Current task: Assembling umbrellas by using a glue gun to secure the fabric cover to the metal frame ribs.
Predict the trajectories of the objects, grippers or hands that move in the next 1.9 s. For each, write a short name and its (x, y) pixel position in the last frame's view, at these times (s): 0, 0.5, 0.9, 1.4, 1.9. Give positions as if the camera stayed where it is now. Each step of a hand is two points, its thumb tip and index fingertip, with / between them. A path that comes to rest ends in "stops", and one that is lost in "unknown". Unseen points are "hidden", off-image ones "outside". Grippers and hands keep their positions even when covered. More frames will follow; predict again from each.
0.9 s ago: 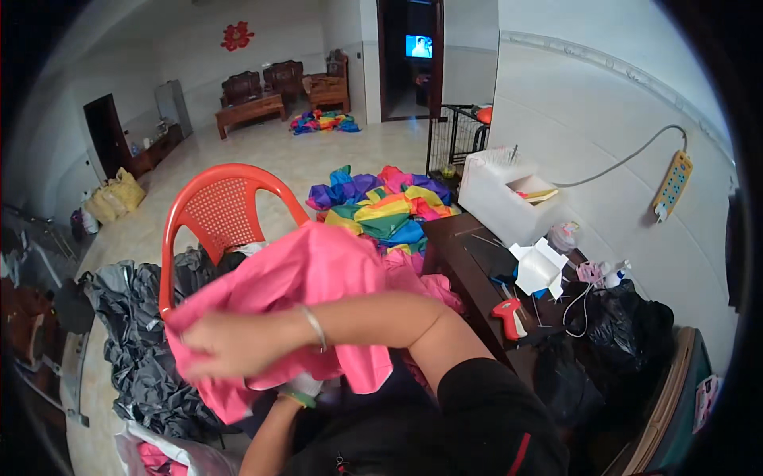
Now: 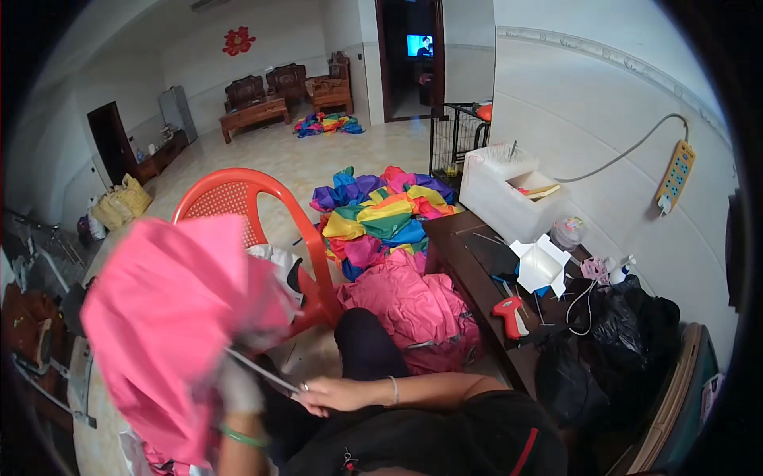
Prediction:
pink umbrella: (176, 321) (155, 315) (159, 317) (120, 170) (87, 180)
left hand: (216, 342)/(230, 336) (189, 319)/(204, 313) (193, 322)/(213, 313) (141, 212)/(158, 214) (117, 181)/(134, 187)
right hand: (302, 399)/(313, 413) (292, 394)/(297, 411) (299, 392)/(307, 407) (275, 370)/(286, 385) (248, 345)/(259, 362)

